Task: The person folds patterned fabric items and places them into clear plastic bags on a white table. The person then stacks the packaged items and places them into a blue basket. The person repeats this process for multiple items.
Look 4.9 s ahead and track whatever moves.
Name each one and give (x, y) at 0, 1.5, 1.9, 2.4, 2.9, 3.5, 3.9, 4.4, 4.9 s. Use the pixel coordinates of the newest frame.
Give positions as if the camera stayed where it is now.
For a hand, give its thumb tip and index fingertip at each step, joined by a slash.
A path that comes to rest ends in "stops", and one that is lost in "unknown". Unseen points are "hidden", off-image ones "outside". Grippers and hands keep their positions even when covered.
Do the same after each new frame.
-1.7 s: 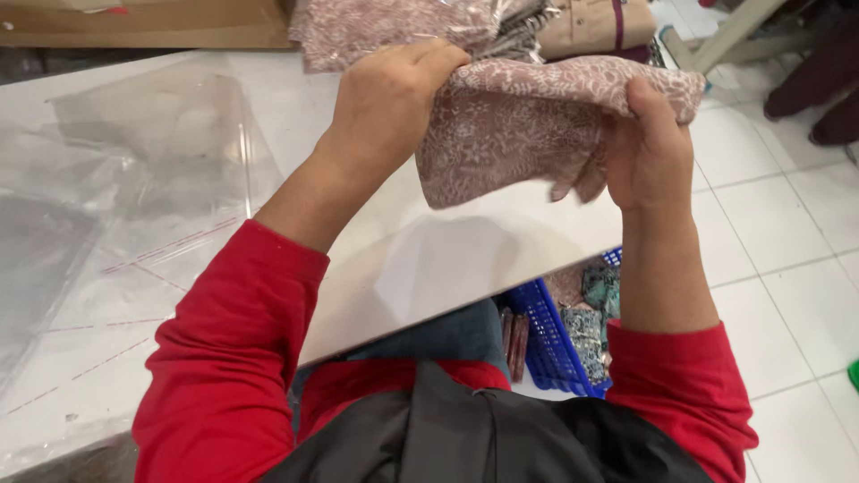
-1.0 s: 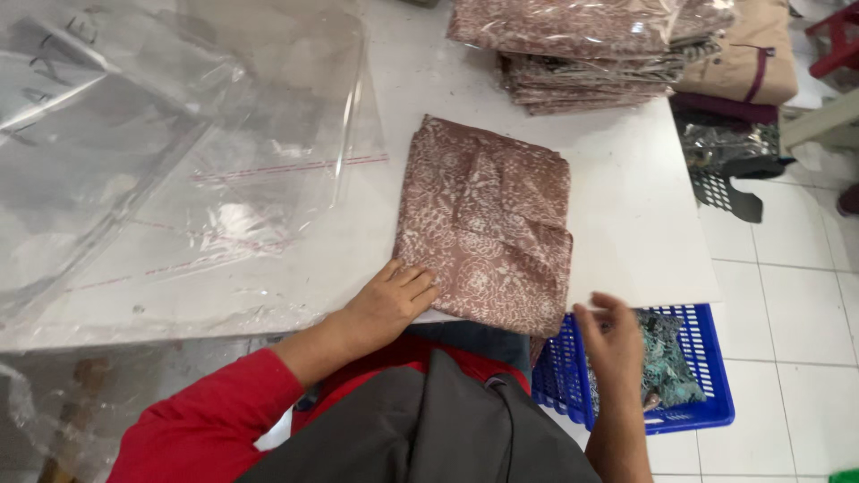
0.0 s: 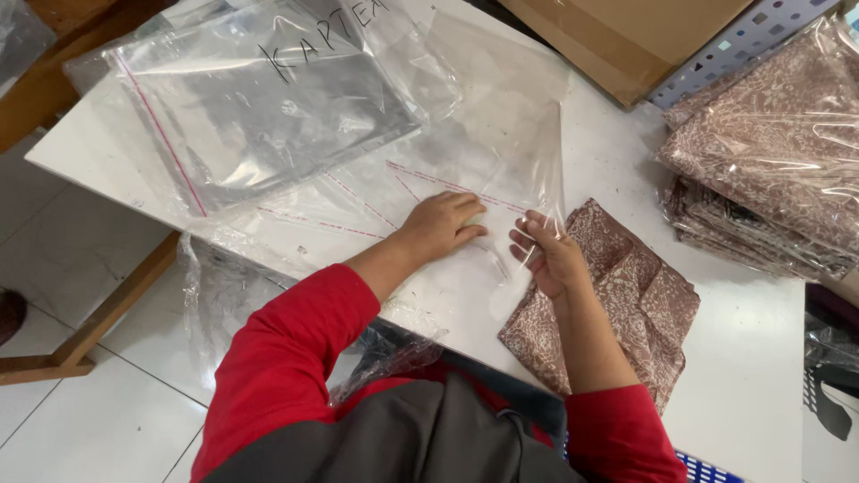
folded pink patterned fabric: (617, 302) (623, 322) (653, 345) (675, 356) (653, 357) (665, 351) (660, 357) (674, 365) (697, 385)
clear plastic bag: (490, 188) (522, 182) (587, 208) (648, 243) stops
left hand: (483, 236)/(482, 217) (474, 203)/(471, 200) (537, 242)/(537, 218) (572, 285)/(560, 277) (602, 268)/(589, 255) (637, 255)/(622, 236) (647, 258)/(634, 223) (666, 285)/(665, 274) (681, 338)/(667, 304)
right hand: (532, 224)/(524, 216) (605, 301)/(620, 280) (642, 348)/(671, 323) (705, 324)/(738, 333) (701, 338)/(720, 334) (735, 336)/(756, 337) (734, 335)/(756, 335) (718, 336)/(759, 326) (695, 297)/(752, 277)

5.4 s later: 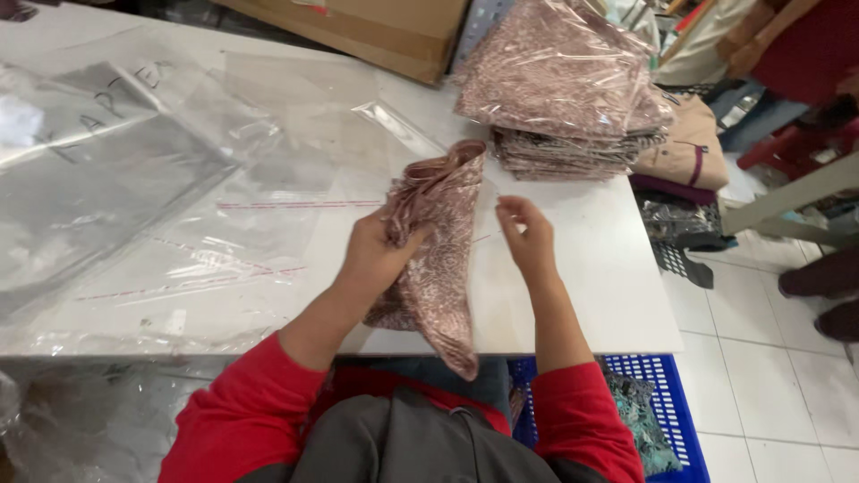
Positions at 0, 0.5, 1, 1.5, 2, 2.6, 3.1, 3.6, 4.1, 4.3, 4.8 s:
folded pink patterned fabric: (432, 248) (292, 258) (358, 295) (363, 295) (380, 298) (370, 292) (373, 293) (374, 296) (381, 300) (377, 301) (374, 301)
clear plastic bag: (389, 174) (408, 173) (402, 208) (423, 189) (460, 210) (444, 200) (421, 225) (435, 231) (492, 229) (522, 254) (495, 233)
left hand: (429, 230)/(426, 209) (291, 276)/(290, 239) (416, 292)/(410, 293) (417, 307)/(415, 306) (416, 329)/(431, 322) (425, 332)/(420, 330) (435, 317)/(432, 318) (431, 333)/(434, 330) (427, 330)/(426, 332) (423, 328)/(426, 331) (414, 332)/(420, 331)
right hand: (498, 210)/(501, 197) (433, 236)/(435, 231) (430, 252)/(414, 216) (467, 221)/(463, 191) (467, 273)/(463, 268) (477, 250)/(475, 238) (453, 282)/(458, 268) (429, 274)/(425, 266) (591, 281)/(583, 282) (583, 313)/(608, 300) (530, 300)/(533, 296)

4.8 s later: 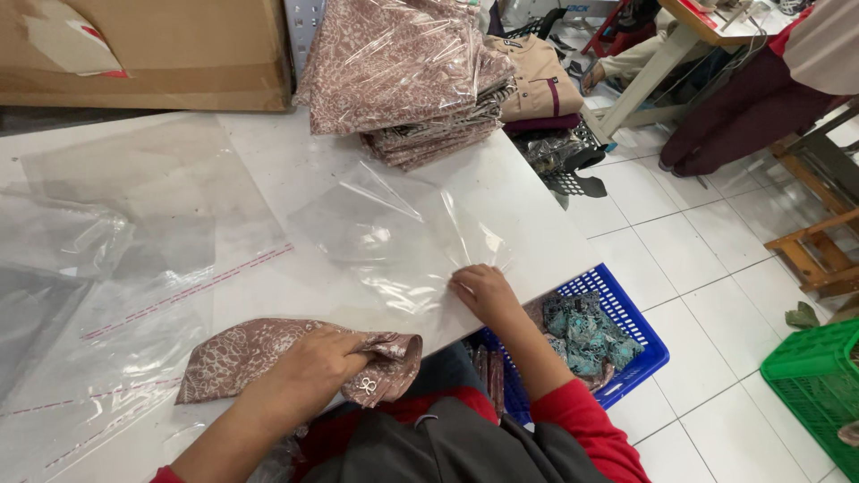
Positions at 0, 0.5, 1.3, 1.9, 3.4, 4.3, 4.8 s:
folded pink patterned fabric: (295, 357) (323, 350) (318, 354) (314, 348) (308, 316) (324, 304) (322, 298)
clear plastic bag: (400, 235) (356, 253) (351, 255) (331, 258) (382, 214) (376, 214) (368, 215)
left hand: (349, 369)/(355, 365) (384, 359)/(388, 355) (374, 366)/(376, 362) (374, 365)/(373, 361) (372, 261)/(380, 255) (357, 239)/(354, 234) (358, 230)/(356, 223)
right hand: (454, 285)/(456, 280) (388, 312)/(377, 293) (397, 280)/(395, 249) (390, 289)/(382, 243) (381, 262)/(376, 225) (381, 287)/(387, 250) (374, 280)/(382, 244)

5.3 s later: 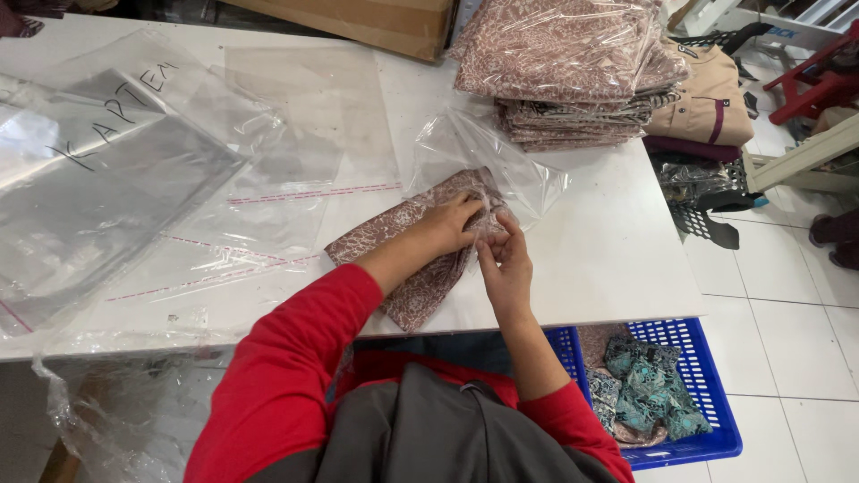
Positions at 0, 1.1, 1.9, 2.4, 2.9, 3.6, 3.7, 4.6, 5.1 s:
folded pink patterned fabric: (419, 248) (419, 226) (426, 211) (413, 215) (413, 221) (414, 210) (412, 209) (410, 228) (464, 233)
clear plastic bag: (483, 177) (476, 164) (471, 148) (468, 154) (479, 161) (513, 174) (511, 171) (481, 190) (497, 178)
left hand: (477, 235)/(482, 204) (390, 157)/(384, 151) (467, 193)/(464, 161) (450, 227)/(458, 215) (457, 200)/(455, 160) (482, 238)/(506, 206) (481, 235)/(503, 202) (396, 320)/(422, 276) (414, 205)/(417, 173)
right hand: (479, 245)/(498, 217) (443, 222)/(448, 202) (444, 223)/(446, 204) (458, 218)/(462, 198) (453, 224)/(457, 208) (468, 242)/(468, 227) (468, 246)/(468, 229) (471, 276)/(479, 257) (528, 268)/(538, 254)

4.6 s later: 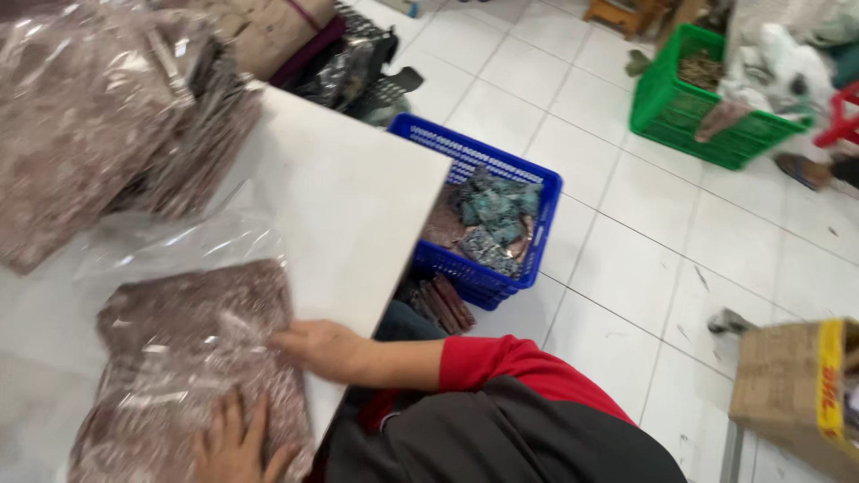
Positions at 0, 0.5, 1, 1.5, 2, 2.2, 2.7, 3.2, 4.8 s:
folded pink patterned fabric: (195, 382) (225, 354) (231, 346) (246, 329) (254, 326) (251, 325) (251, 348) (251, 354) hidden
clear plastic bag: (188, 302) (192, 265) (202, 269) (200, 264) (195, 260) (192, 255) (190, 282) (194, 291) hidden
left hand: (291, 447)/(262, 391) (146, 401)/(102, 377) (236, 371)/(229, 346) (306, 283)/(274, 257) (299, 271)/(278, 244) (297, 264)/(273, 232) (185, 393)/(134, 369) (160, 389)/(151, 383) unknown
right hand: (284, 361)/(269, 341) (315, 293)/(309, 273) (323, 277)/(324, 273) (328, 277)/(330, 275) (328, 284)/(329, 282) (329, 284)/(329, 281) (319, 296)/(319, 286) (314, 286)/(315, 278) unknown

